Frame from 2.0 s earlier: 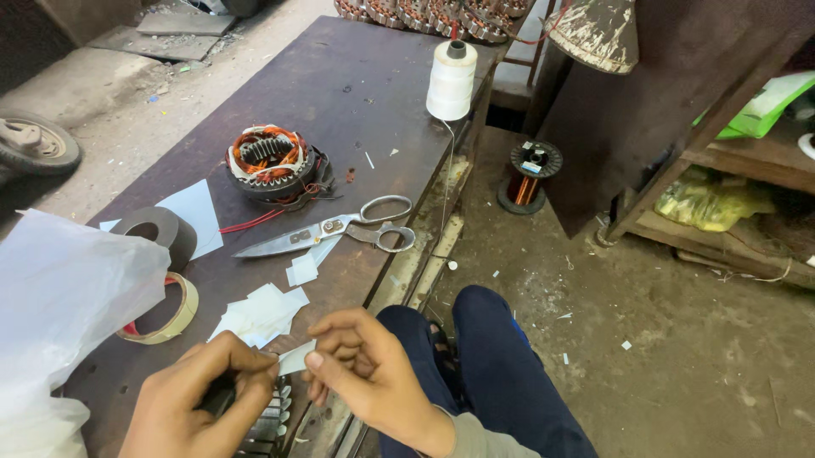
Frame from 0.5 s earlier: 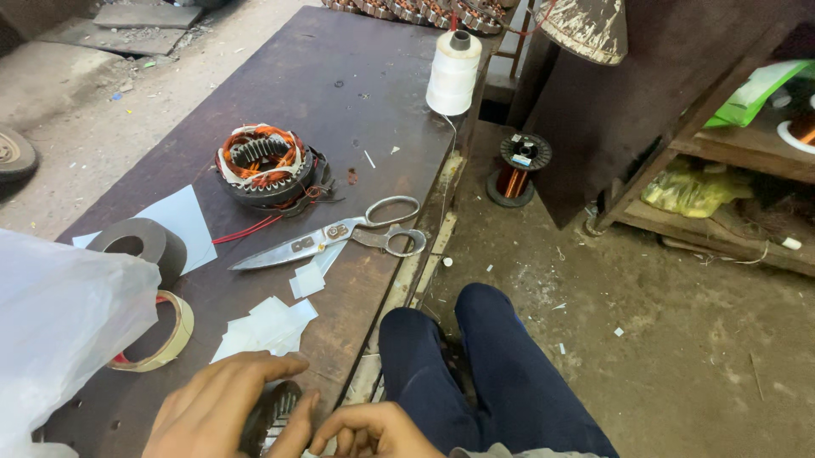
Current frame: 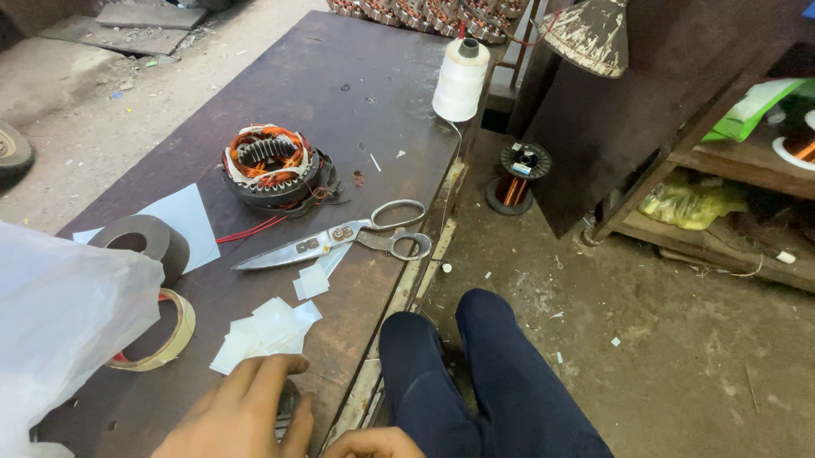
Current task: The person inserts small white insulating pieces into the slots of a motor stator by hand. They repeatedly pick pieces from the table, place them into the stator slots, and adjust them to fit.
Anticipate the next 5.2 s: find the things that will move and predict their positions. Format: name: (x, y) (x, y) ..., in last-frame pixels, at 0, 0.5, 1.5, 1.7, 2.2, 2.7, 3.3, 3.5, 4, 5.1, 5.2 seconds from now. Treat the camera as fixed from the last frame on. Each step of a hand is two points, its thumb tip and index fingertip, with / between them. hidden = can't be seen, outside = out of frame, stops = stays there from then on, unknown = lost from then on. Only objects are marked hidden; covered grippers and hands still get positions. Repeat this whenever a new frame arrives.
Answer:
bare slotted steel stator core: (280, 413) (281, 424) (282, 447) (286, 452) (295, 440) outside outside outside outside (245, 418) (249, 422)
left hand: (299, 407)/(293, 363) (302, 397)/(312, 356) (296, 415)/(299, 395) (291, 420)/(296, 401) (316, 425)/(309, 405) (308, 432)/(300, 418) outside outside outside (301, 439)/outside (302, 443)/outside

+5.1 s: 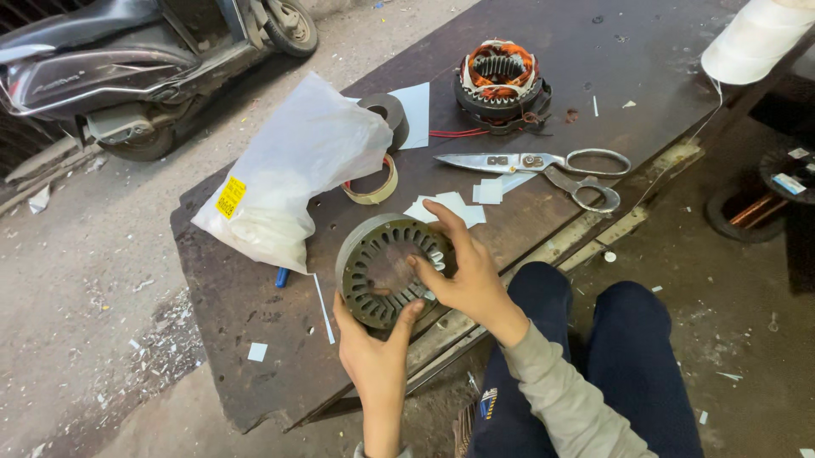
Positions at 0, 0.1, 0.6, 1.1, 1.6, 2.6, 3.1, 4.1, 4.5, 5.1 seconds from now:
bare slotted steel stator core: (392, 270) (395, 275) (414, 279) (421, 268) (435, 271) (350, 267) (350, 261) (344, 257) stops
cream tape roll with red core: (369, 179) (369, 179) (369, 179) (357, 248) (374, 291) stops
small white insulating piece: (490, 191) (490, 191) (490, 191) (490, 191) (490, 191) (490, 191) (490, 191) (472, 195) (462, 188) (458, 169)
left hand: (422, 305)/(347, 286) (421, 308)/(344, 285) (345, 240)/(339, 185) (367, 283)/(357, 268) (420, 315)/(385, 280) (363, 301)/(332, 281) (366, 301)/(304, 274) (472, 188)/(461, 172) (451, 177)/(445, 178) (447, 173)/(440, 164)
right hand: (416, 263)/(429, 204) (421, 265)/(430, 208) (442, 267)/(446, 227) (443, 254)/(451, 216) (462, 258)/(463, 211) (379, 249)/(330, 202) (521, 231)/(535, 258) (544, 252)/(540, 251) (522, 254)/(521, 255) (517, 253)/(516, 238)

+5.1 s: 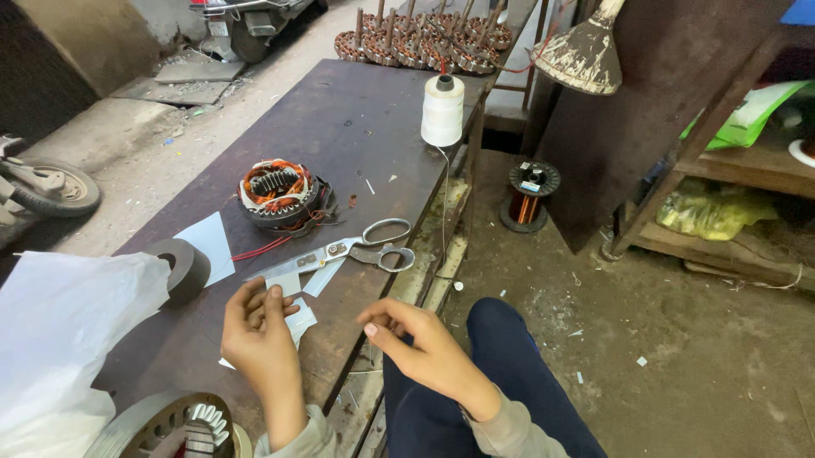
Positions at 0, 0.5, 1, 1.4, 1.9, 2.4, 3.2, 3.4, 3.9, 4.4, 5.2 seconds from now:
bare slotted steel stator core: (163, 430) (163, 430) (163, 430) (163, 430) (163, 430) (163, 430) (196, 428) (196, 427) (193, 428) (194, 425) (198, 418)
small white insulating piece: (283, 279) (344, 370) (365, 393) (355, 427) outside outside (251, 436) (247, 440) hidden hidden hidden
left hand: (275, 286)/(265, 281) (337, 392)/(318, 386) (358, 414)/(349, 423) (350, 444)/outside outside outside (185, 449)/(159, 445) (185, 450)/(155, 445) (178, 451)/(152, 449) (182, 446)/(156, 446) (186, 436)/(168, 438)
right hand: (367, 331)/(362, 317) (366, 358)/(360, 349) (372, 378)/(362, 371) (363, 415)/(353, 405) outside outside (267, 427)/(263, 416) (264, 432)/(255, 421) (251, 442)/(252, 427) (250, 455)/(253, 429) (264, 440)/(258, 422)

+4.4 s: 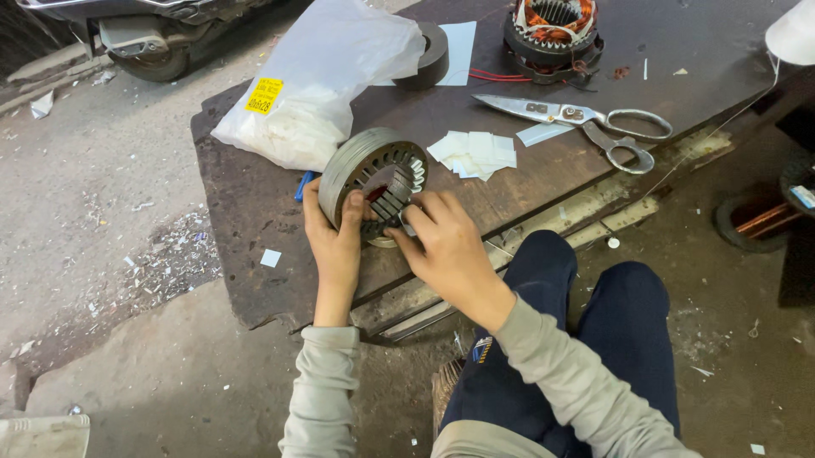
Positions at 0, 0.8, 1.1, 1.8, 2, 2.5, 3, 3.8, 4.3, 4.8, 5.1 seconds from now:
small white insulating piece: hidden hidden hidden hidden hidden hidden hidden (505, 195) (469, 234) (426, 266) (438, 274)
left hand: (356, 192)/(340, 182) (362, 188)/(348, 182) (363, 185)/(350, 182) (361, 188)/(347, 182) (361, 191)/(347, 185) (384, 208)/(341, 181) (386, 226)/(335, 183) (382, 223)/(316, 185) (415, 284)/(397, 270) (419, 283)/(411, 267) (424, 285)/(419, 279)
right hand: (396, 231)/(408, 215) (407, 229)/(412, 213) (428, 219)/(441, 212) (419, 219)/(443, 212) (413, 216)/(437, 212) (441, 228)/(450, 216) (528, 157)/(531, 134) (504, 232)/(517, 210) (488, 242)/(496, 234) (452, 271)/(445, 252) (454, 271)/(447, 256)

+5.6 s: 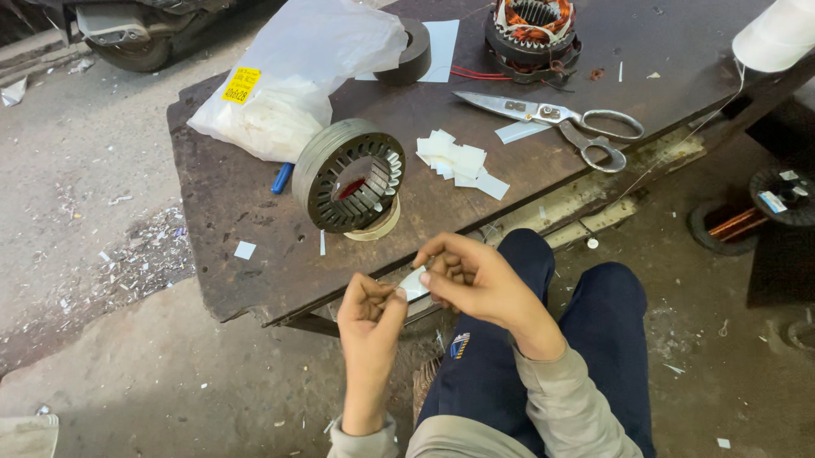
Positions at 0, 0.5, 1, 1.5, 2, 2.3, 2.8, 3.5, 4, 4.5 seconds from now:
small white insulating piece: (414, 285) (403, 307) (403, 207) (389, 203) (401, 204) (400, 206) (397, 207) (386, 203) hidden hidden
left hand: (402, 294)/(390, 300) (383, 306)/(371, 303) (329, 198)/(276, 172) (328, 176)/(333, 160) (326, 180)/(325, 163) (320, 183)/(322, 166) (314, 185)/(318, 169) (309, 191)/(311, 172) (327, 185)/(326, 170) (339, 175)/(338, 159)
right hand: (424, 285)/(418, 269) (408, 327)/(398, 292) (404, 222)/(410, 201) (401, 203)/(400, 191) (404, 219)/(419, 195) (418, 209)/(431, 197) (412, 207)/(428, 202) (394, 207)/(425, 210) (459, 202)/(473, 198) (503, 190)/(512, 189)

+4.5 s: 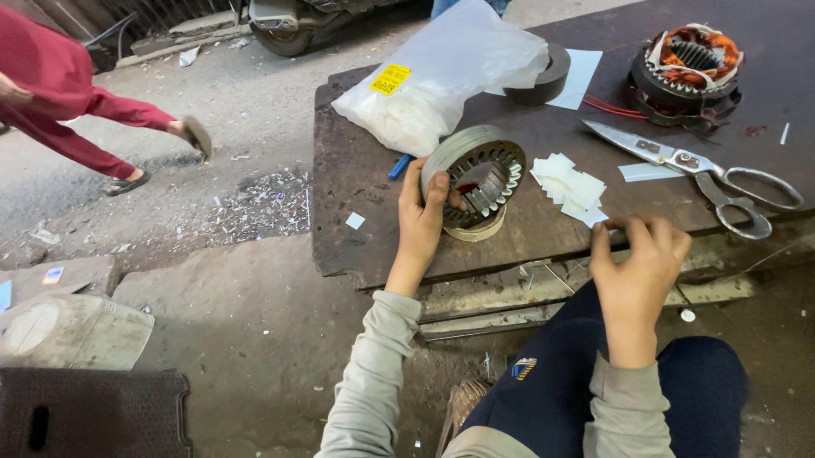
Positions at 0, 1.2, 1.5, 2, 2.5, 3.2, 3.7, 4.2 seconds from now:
small white insulating piece: (595, 219) (634, 227) (583, 238) (502, 266) (510, 269) (504, 281) (482, 304) (477, 307)
left hand: (444, 175)/(445, 161) (455, 175)/(441, 153) (450, 228)/(418, 208) (495, 275)/(492, 264) (499, 279)/(495, 262) (492, 287)/(482, 289) (461, 297)/(448, 296) (450, 298)/(441, 295)
right hand: (601, 231)/(611, 231) (637, 233)/(646, 224) (588, 253)/(592, 222) (523, 270)/(521, 252) (535, 270)/(530, 247) (521, 277)/(517, 265) (479, 319)/(474, 285) (470, 320)/(466, 292)

